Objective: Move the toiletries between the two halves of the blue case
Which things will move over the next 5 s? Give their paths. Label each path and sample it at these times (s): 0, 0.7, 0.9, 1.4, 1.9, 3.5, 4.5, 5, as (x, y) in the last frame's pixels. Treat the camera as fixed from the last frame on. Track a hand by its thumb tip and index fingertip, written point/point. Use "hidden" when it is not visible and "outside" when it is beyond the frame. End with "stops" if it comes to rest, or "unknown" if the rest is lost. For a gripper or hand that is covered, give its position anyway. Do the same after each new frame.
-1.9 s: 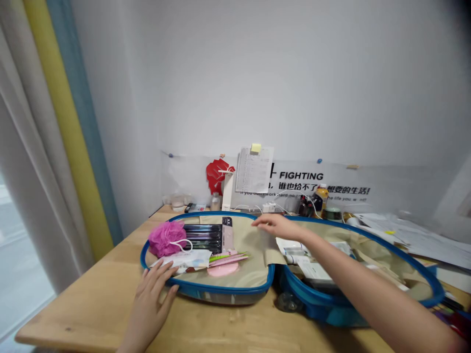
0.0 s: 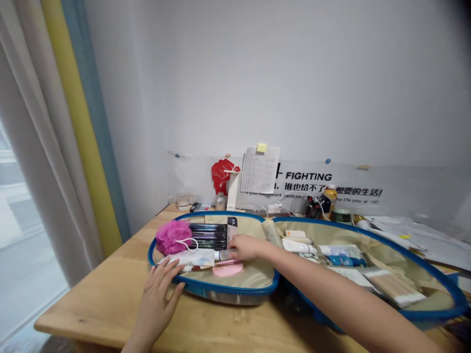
white squeeze tube: (293, 244) (293, 244) (292, 245) (256, 221) (238, 249) (242, 253) stops
pair of cream cosmetic tubes: (297, 236) (297, 236) (297, 236) (297, 236) (297, 236) (292, 235) (236, 237) (237, 243)
right hand: (226, 258)/(229, 253) (297, 246)/(298, 244) (297, 250)/(299, 247) (265, 229)/(263, 224) (244, 254)/(244, 248) (294, 237)/(295, 234) (241, 238)/(242, 232) (254, 228)/(252, 223)

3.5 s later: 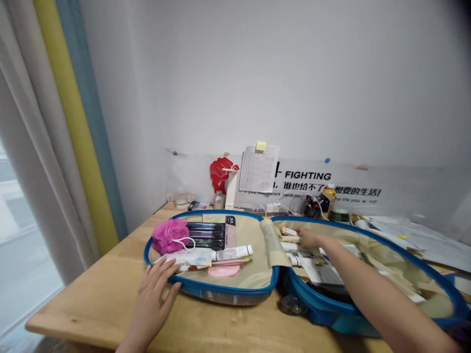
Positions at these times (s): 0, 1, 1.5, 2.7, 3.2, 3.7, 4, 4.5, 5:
pair of cream cosmetic tubes: (291, 234) (233, 236) (235, 242) stops
small white tube: (294, 261) (294, 261) (294, 261) (269, 218) (235, 231) stops
white bottle with green print: (296, 249) (296, 249) (296, 249) (296, 249) (296, 249) (296, 249) (295, 248) (293, 246) (226, 229)
right hand: (292, 237)/(293, 233) (239, 238)/(240, 231) (252, 227)/(250, 223) (270, 222)/(271, 222) (242, 224)/(243, 220) (297, 242)/(298, 241) (296, 249)/(295, 245) (292, 246)/(295, 242) (239, 235)/(232, 223)

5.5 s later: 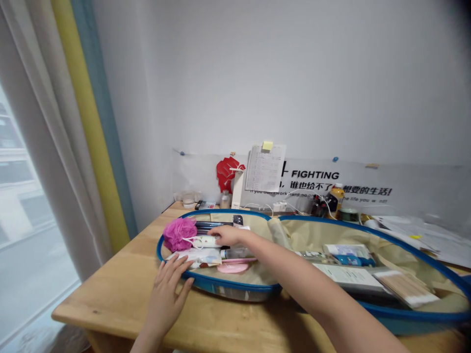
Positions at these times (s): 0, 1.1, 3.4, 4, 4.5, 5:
clear glass bottle: (311, 256) hidden (212, 231) stops
small clear vial: hidden hidden hidden hidden (310, 249) (247, 230)

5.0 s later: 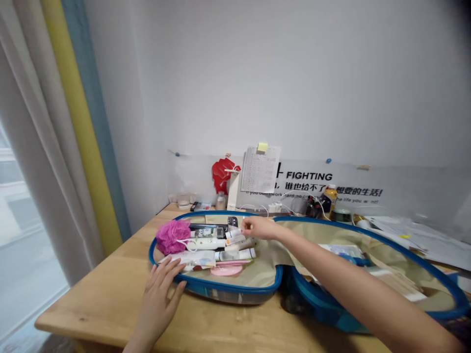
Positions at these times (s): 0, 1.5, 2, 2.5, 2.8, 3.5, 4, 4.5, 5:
toothpaste tube: (341, 251) (336, 250) (333, 248) (276, 202) (201, 244) (198, 248) stops
long white carton: (338, 275) (338, 275) (338, 275) (338, 275) (338, 275) (338, 275) (336, 275) (336, 260) (223, 213)
right hand: (244, 231)/(247, 230) (322, 242)/(327, 241) (319, 247)/(318, 244) (289, 201)/(286, 197) (216, 238)/(216, 231) (305, 242)/(297, 238) (363, 284)/(332, 271) (362, 262)/(339, 247) (234, 218)/(232, 206)

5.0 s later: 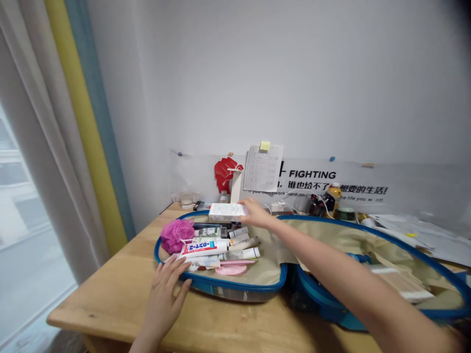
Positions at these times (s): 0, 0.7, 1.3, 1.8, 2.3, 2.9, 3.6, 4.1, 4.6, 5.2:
long white carton: (227, 212) (207, 219) stops
small blue bottle: (360, 259) (348, 257) (343, 257) (297, 208) (203, 231) (209, 233) stops
black cylindrical bottle: (356, 291) (356, 291) (356, 291) (356, 291) (356, 291) (356, 291) (351, 264) (216, 254) (199, 259) (202, 263)
left hand: (187, 279)/(189, 263) (186, 279)/(188, 263) (186, 279)/(188, 263) (186, 278)/(188, 263) (186, 277)/(188, 263) (186, 279)/(188, 263) (186, 278)/(188, 262) (187, 277)/(181, 253) (205, 271)/(208, 249) (201, 272)/(205, 252)
right hand: (239, 217)/(236, 205) (253, 214)/(253, 211) (350, 267)/(340, 260) (297, 218)/(291, 208) (200, 232)/(203, 225) (343, 269)/(321, 260) (380, 265)/(354, 253) (226, 266)/(225, 245) (211, 268)/(208, 252) (364, 272)/(363, 260)

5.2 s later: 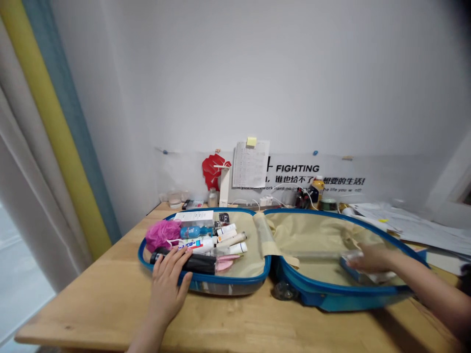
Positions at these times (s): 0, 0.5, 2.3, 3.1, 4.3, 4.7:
blue suitcase: (274, 256) (274, 256) (274, 256) (274, 256) (266, 255) (249, 254)
white squeeze tube: (237, 248) (237, 248) (237, 248) (237, 248) (226, 247) (211, 249)
long white carton: (194, 218) (194, 218) (194, 218) (194, 218) (185, 217) (172, 218)
small blue bottle: (196, 231) (196, 231) (196, 231) (196, 231) (194, 231) (181, 233)
black cylindrical bottle: (188, 262) (188, 262) (188, 262) (188, 262) (169, 261) (150, 265)
pack of cotton swabs: (368, 267) (315, 228) (227, 235) hidden (217, 235) (203, 235)
white and blue box: (352, 270) (352, 270) (325, 226) hidden (179, 242) (166, 245)
left hand: (187, 270)/(191, 250) (188, 270)/(191, 250) (187, 270)/(191, 251) (187, 270)/(191, 251) (219, 280)/(225, 274) (193, 283)/(200, 275)
right hand: (341, 257)/(341, 247) (309, 235)/(306, 218) (333, 233)/(325, 224) unknown

